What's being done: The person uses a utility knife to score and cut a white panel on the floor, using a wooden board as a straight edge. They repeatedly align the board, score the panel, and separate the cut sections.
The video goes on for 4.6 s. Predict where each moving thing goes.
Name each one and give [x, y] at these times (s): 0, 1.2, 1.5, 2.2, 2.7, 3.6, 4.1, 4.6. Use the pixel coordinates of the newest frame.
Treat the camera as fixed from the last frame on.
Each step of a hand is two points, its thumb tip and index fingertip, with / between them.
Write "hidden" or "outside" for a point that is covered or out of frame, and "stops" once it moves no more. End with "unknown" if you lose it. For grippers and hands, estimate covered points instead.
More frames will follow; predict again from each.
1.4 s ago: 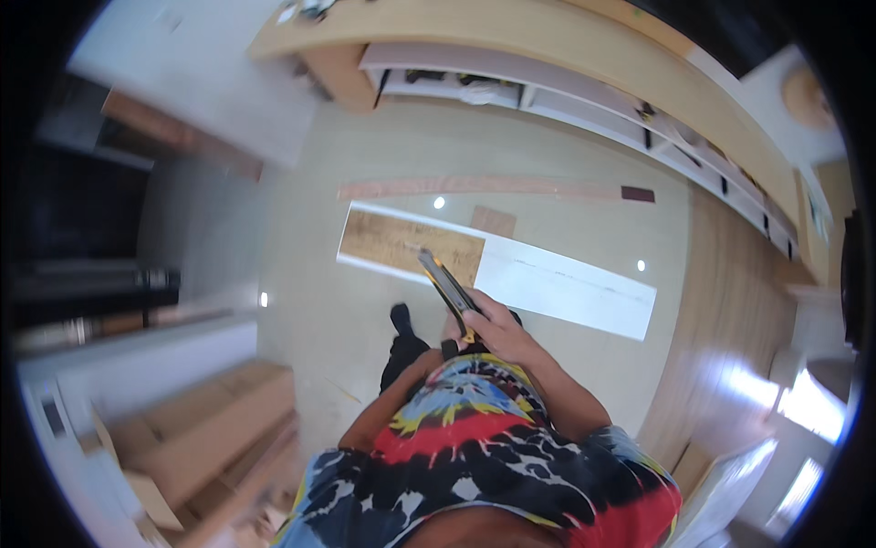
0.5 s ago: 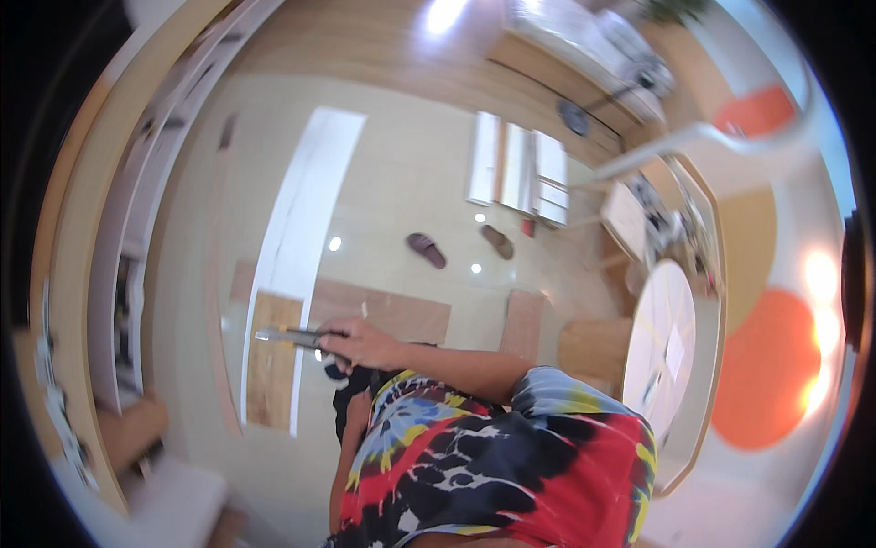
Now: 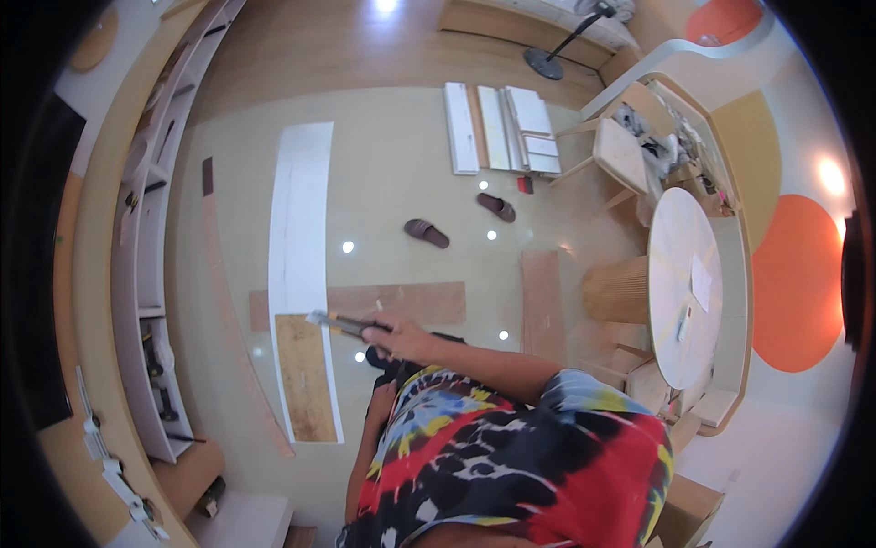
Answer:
yellow and black utility knife: [349, 326] [396, 37] [412, 18] [366, 19] outside outside stops
black pedestal fan: [591, 19] [591, 19] [591, 19] [591, 19] [591, 19] [590, 44] [583, 49] [561, 46]
left hand: [393, 380]/[394, 392] [372, 58]/[380, 70] [416, 21]/[421, 29] [373, 27]/[371, 28] outside outside outside outside
right hand: [365, 333]/[359, 330] [412, 41]/[401, 53] [420, 22]/[413, 31] [513, 38]/[515, 45] [532, 27]/[538, 33] [563, 42]/[571, 50] [561, 43]/[569, 51] [554, 44]/[561, 52]

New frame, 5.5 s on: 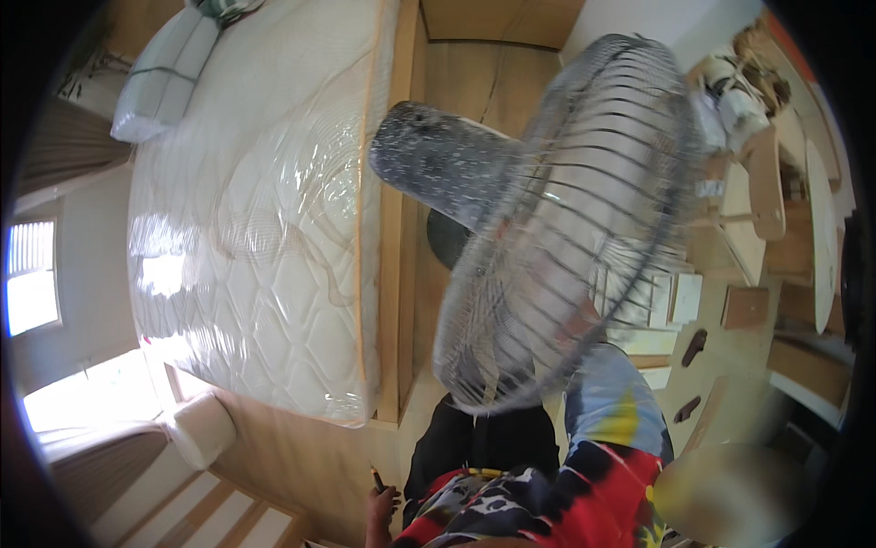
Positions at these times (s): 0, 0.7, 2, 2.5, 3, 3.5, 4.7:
yellow and black utility knife: [379, 484] [531, 426] [634, 525] [664, 510] [689, 516] [726, 463] [691, 433]
black pedestal fan: [547, 219] [522, 274] stops
left hand: [393, 488]/[393, 489] [518, 437]/[515, 404] [712, 409]/[707, 404] [745, 449]/[744, 444] [734, 468]/[734, 461] [767, 454]/[770, 448] [678, 468]/[676, 472]
right hand: [504, 222]/[520, 209] [552, 448]/[540, 437] [637, 523]/[633, 522] [667, 510]/[665, 507] [690, 517]/[690, 513] [723, 467]/[723, 463] [694, 434]/[690, 432]

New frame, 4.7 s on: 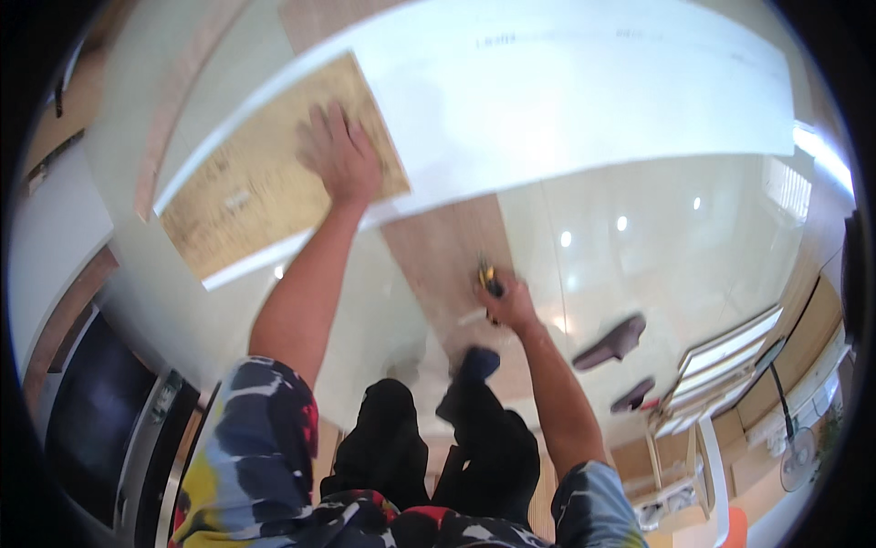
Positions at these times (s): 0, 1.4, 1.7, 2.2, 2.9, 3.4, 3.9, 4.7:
yellow and black utility knife: [490, 281] [460, 120] [480, 123] [501, 118] [438, 117] [412, 111] [375, 61] [375, 59]
stained tan wooden board: [274, 178] [277, 170] [266, 170] [287, 137] [275, 165] [280, 171] stops
left hand: [359, 123]/[333, 101] [381, 112]/[369, 91] [392, 157]/[396, 136] [295, 283]/[280, 277] [339, 150]/[325, 128] [369, 107]/[353, 81] stops
right hand: [479, 289]/[490, 279] [434, 136]/[454, 142] [451, 117]/[469, 122] [471, 101]/[486, 114] [405, 136]/[443, 134] [399, 124]/[417, 124] [372, 83]/[390, 80] [373, 76]/[391, 80]

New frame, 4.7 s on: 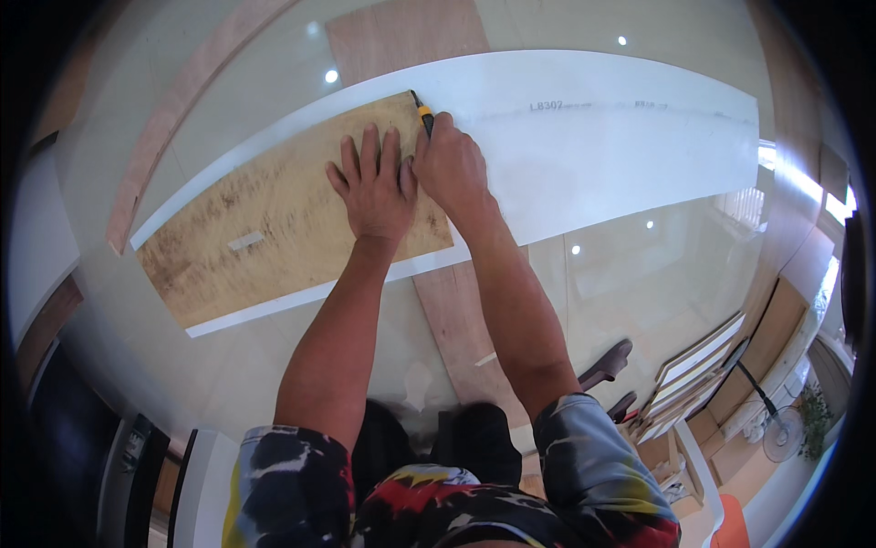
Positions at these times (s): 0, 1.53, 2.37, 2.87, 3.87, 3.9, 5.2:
yellow and black utility knife: [426, 116] [478, 247] [420, 102] [417, 99] [463, 283] [465, 285] [419, 100]
right hand: [423, 134]/[438, 140] [467, 259]/[475, 258] [416, 120]/[433, 127] [416, 118]/[432, 123] [461, 291]/[470, 283] [462, 297]/[472, 287] [415, 118]/[433, 124]

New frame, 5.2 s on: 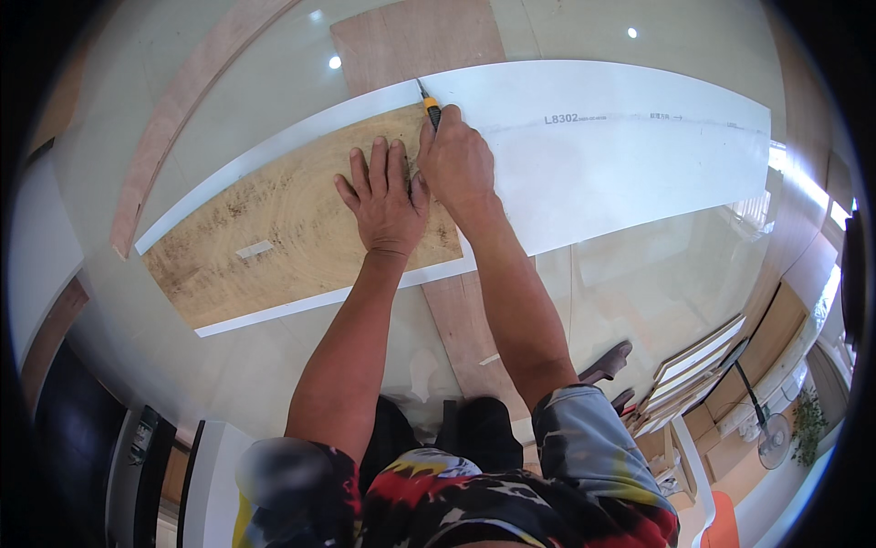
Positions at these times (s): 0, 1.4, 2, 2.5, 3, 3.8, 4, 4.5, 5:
yellow and black utility knife: [431, 107] [474, 291] [447, 122] [433, 104] [435, 115] [478, 303] [487, 220] [434, 104] [434, 103]
right hand: [427, 126]/[445, 132] [472, 304]/[480, 296] [442, 141]/[457, 149] [430, 123]/[447, 130] [436, 137]/[451, 139] [477, 317]/[486, 311] [476, 234]/[486, 241] [430, 123]/[447, 130] [431, 125]/[447, 131]

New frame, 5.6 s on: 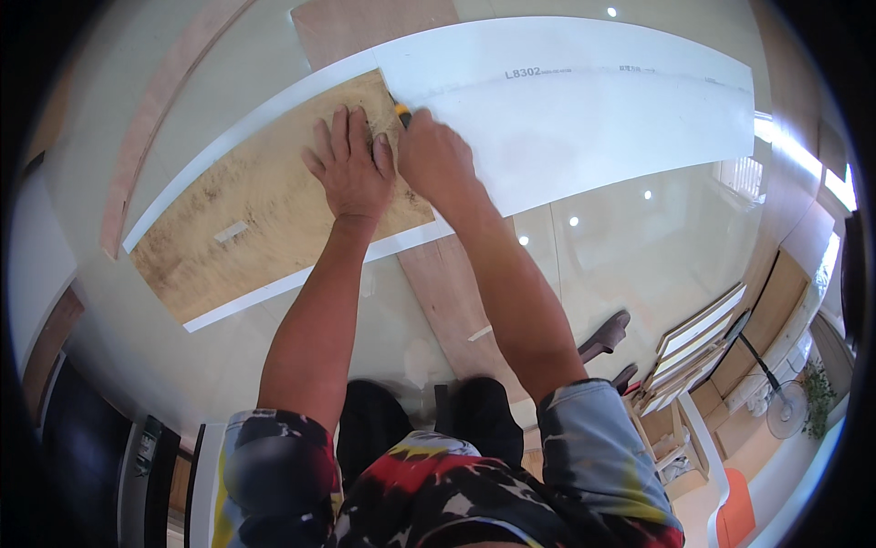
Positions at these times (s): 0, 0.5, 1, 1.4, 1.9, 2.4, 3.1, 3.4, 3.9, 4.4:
yellow and black utility knife: [402, 112] [457, 261] [394, 75] [389, 73] [389, 72] [418, 161] [468, 234] [453, 226] [471, 213] [463, 189]
left hand: [382, 141]/[357, 111] [379, 138]/[356, 109] [383, 145]/[357, 115] [384, 146]/[360, 116] [385, 145]/[360, 117] [381, 143]/[356, 114] [374, 144]/[350, 113] [387, 148]/[362, 119] [391, 151]/[380, 121] [188, 286]/[178, 289]
right hand: [401, 131]/[421, 137] [460, 268]/[467, 262] [389, 97]/[407, 101] [387, 93]/[405, 97] [387, 93]/[404, 96] [420, 183]/[432, 181] [447, 240]/[454, 239] [424, 229]/[443, 222] [444, 205]/[467, 199] [434, 198]/[465, 189]

